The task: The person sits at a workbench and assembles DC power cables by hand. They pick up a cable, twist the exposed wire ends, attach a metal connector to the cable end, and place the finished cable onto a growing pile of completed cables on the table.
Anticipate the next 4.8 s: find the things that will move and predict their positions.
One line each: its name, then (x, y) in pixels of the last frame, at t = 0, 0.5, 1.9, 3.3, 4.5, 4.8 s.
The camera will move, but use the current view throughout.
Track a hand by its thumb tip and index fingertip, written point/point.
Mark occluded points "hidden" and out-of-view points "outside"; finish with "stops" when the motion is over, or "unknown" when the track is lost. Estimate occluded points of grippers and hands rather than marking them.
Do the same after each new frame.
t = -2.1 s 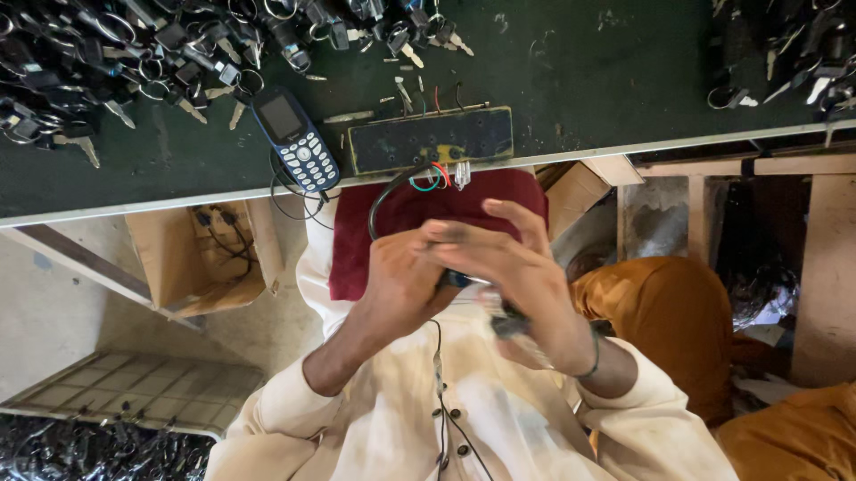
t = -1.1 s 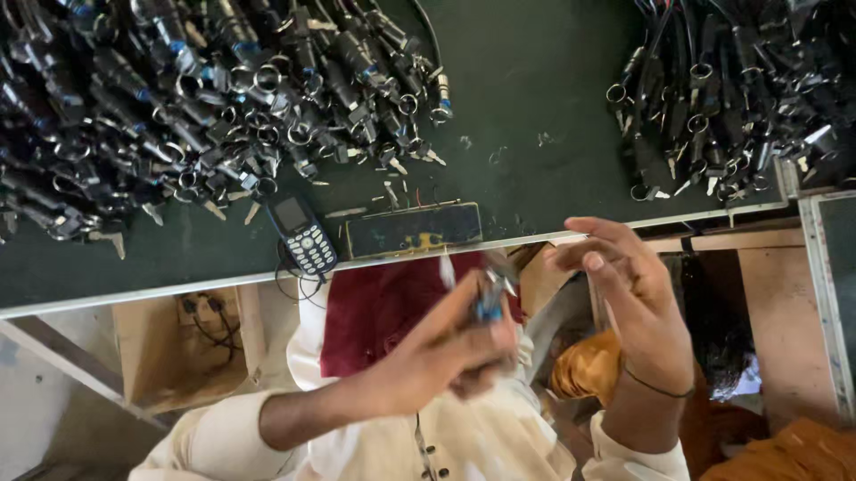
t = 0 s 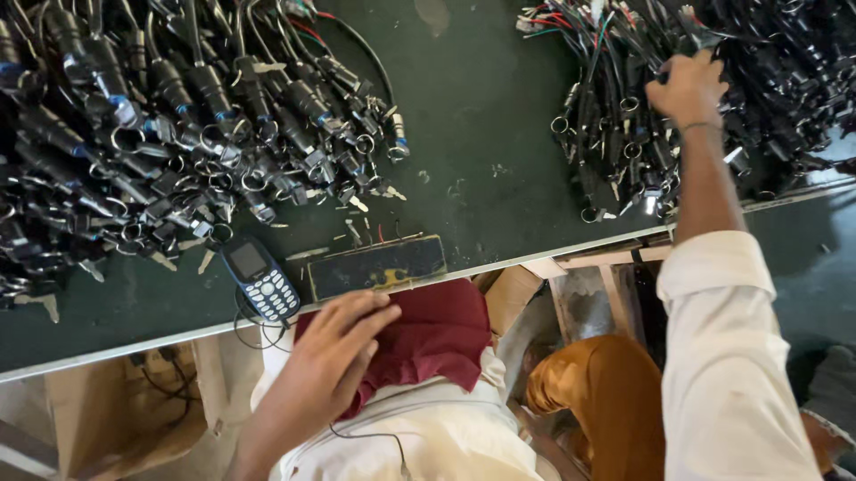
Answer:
black ignition switch with cable: (679, 60) (470, 187) (399, 338) (411, 341) (416, 347) (413, 348)
left hand: (372, 346)/(392, 309) (405, 259)/(395, 204) (379, 324)/(382, 355) (415, 340)/(425, 341) (413, 347)/(419, 361) (412, 351)/(416, 363)
right hand: (647, 76)/(674, 46) (448, 274)/(440, 282) (435, 331)/(398, 311) (418, 320)/(403, 323) (423, 325)/(425, 333) (421, 329)/(419, 333)

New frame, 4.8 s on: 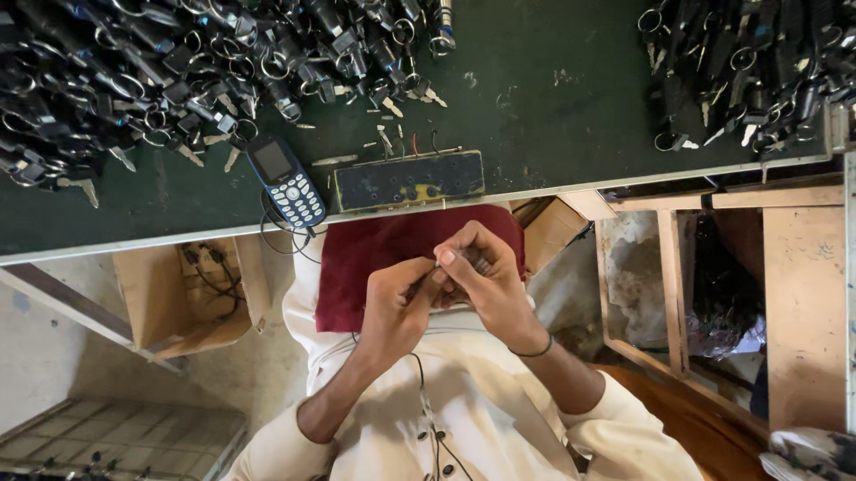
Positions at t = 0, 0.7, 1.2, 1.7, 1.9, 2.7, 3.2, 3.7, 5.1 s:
black ignition switch with cable: (440, 270) (442, 274) (435, 272) (419, 274) (418, 276) (426, 267) (426, 270) (423, 276) (420, 277)
left hand: (438, 273)/(441, 286) (441, 274)/(447, 280) (431, 270)/(438, 274) (428, 226)/(430, 242) (426, 222)/(426, 236) (422, 217)/(422, 219) (418, 217)/(418, 215) (413, 227)/(408, 238) (405, 221)/(404, 242)
right hand: (450, 251)/(448, 255) (459, 256)/(458, 262) (481, 250)/(458, 234) (475, 234)/(462, 244) (472, 229)/(460, 242) (450, 219)/(443, 229) (447, 210)/(439, 223) (433, 216)/(428, 220) (435, 213)/(432, 222)

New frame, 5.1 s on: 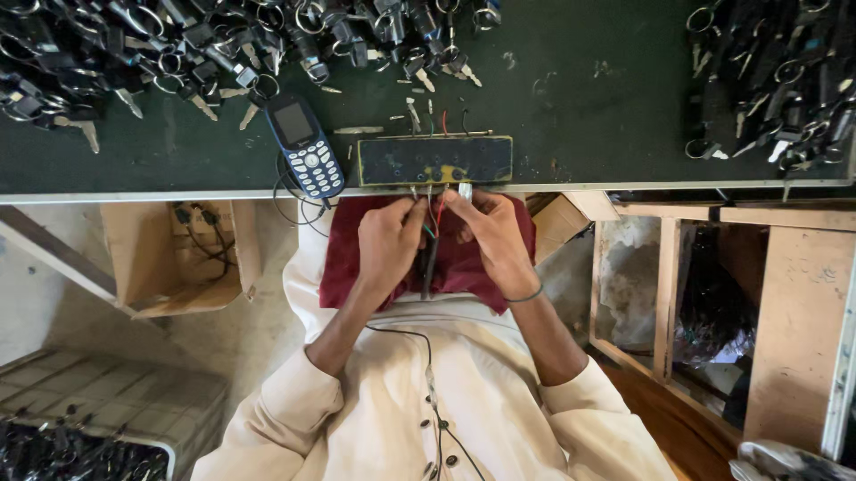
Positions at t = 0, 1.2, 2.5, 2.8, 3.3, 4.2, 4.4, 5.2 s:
black ignition switch with cable: (431, 261) (427, 239) (453, 246) (448, 248) (495, 312) hidden hidden hidden
black ignition switch with cable: hidden hidden hidden hidden hidden outside outside (809, 25)
left hand: (422, 202)/(418, 223) (460, 292)/(467, 246) (480, 261)/(483, 224) (467, 270)/(460, 233) (491, 396)/(545, 377) (451, 251)/(472, 236) (446, 262)/(460, 253) (460, 235)/(469, 203)
right hand: (453, 197)/(447, 206) (483, 247)/(475, 242) (494, 225)/(492, 208) (485, 248)/(454, 216) (674, 222)/(641, 157) outside outside (726, 106)/(685, 116)

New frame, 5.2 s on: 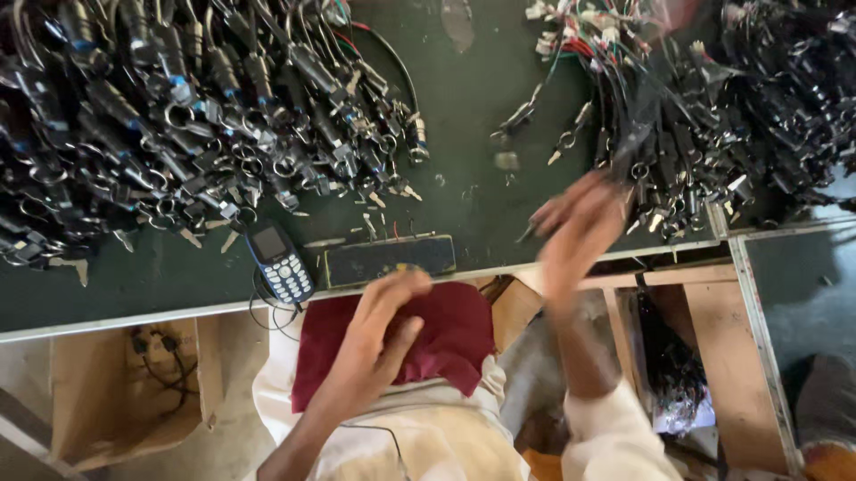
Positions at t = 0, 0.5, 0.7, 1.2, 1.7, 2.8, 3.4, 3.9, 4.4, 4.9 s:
black ignition switch with cable: (626, 147) (427, 294) (407, 304) (399, 319) (416, 315) (419, 323) (416, 330) (414, 329) (414, 331) (401, 339)
left hand: (416, 317)/(419, 289) (425, 299)/(440, 307) (414, 308)/(428, 312) (385, 298)/(415, 303) (418, 314)/(423, 310) (413, 327)/(415, 322) (416, 328)/(418, 318) (416, 330)/(414, 322) (414, 335)/(413, 328) (405, 318)/(408, 326)
right hand: (595, 200)/(571, 208) (472, 276)/(450, 266) (444, 281)/(433, 274) (459, 301)/(444, 304) (426, 299)/(422, 297) (414, 311)/(405, 309) (430, 316)/(428, 325) (433, 316)/(433, 317) (423, 322)/(419, 315) (436, 324)/(422, 305)

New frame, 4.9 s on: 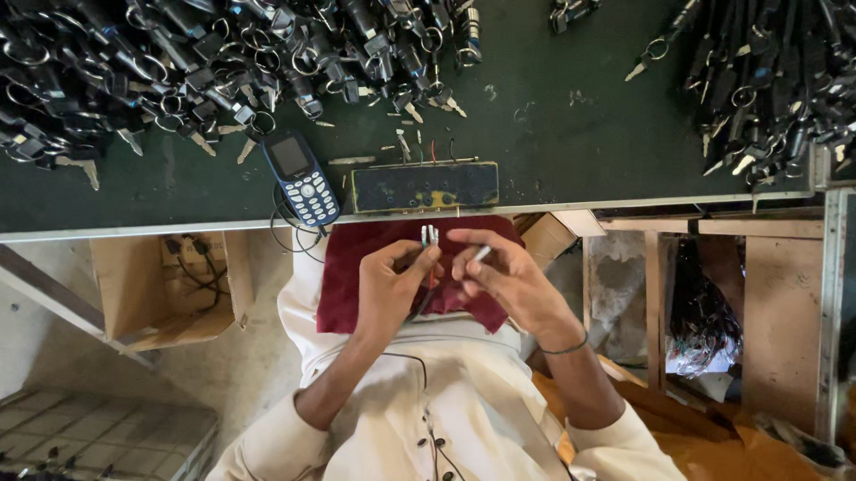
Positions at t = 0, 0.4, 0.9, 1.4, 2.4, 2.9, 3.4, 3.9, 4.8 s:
left hand: (436, 252)/(438, 260) (437, 228)/(438, 243) (438, 220)/(432, 221) (437, 221)/(430, 223) (423, 229)/(415, 239) (426, 233)/(425, 236) (421, 225)/(418, 227) (408, 225)/(401, 238) (415, 218)/(418, 231)
right hand: (471, 263)/(456, 240) (475, 233)/(462, 244) (455, 238)/(461, 260) (455, 234)/(454, 260) (440, 221)/(436, 228) (441, 222)/(436, 231) (438, 222)/(432, 229) (440, 221)/(432, 227) (428, 278)/(412, 264)

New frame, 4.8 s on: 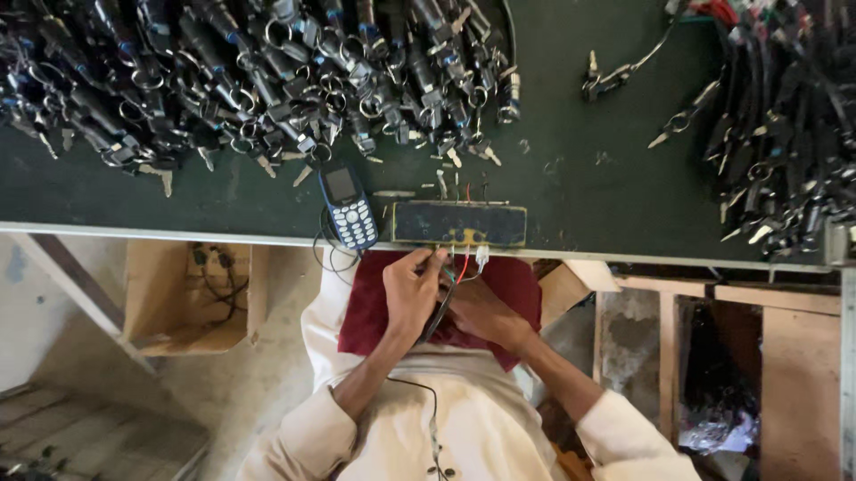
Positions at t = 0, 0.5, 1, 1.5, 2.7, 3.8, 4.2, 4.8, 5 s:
black ignition switch with cable: (441, 305) (447, 291) (440, 292) (442, 306) (463, 331) (482, 330) (477, 331) (484, 331) (488, 331)
keys on a ring: hidden hidden (568, 278) (598, 260) (524, 321) (564, 303) (562, 301) (570, 298) (572, 298)
left hand: (443, 253)/(445, 265) (473, 346)/(501, 301) (487, 324)/(481, 300) (499, 332)/(499, 307) (504, 354)/(501, 324) (455, 263)/(481, 284) (467, 265)/(493, 287) (429, 263)/(432, 258) (435, 269)/(442, 264)
right hand: (447, 312)/(433, 296) (495, 318)/(488, 298) (579, 297)/(568, 269) (596, 274)/(574, 271) (513, 339)/(523, 327) (558, 311)/(550, 323) (552, 309)/(542, 307) (564, 305)/(554, 314) (565, 306)/(554, 311)

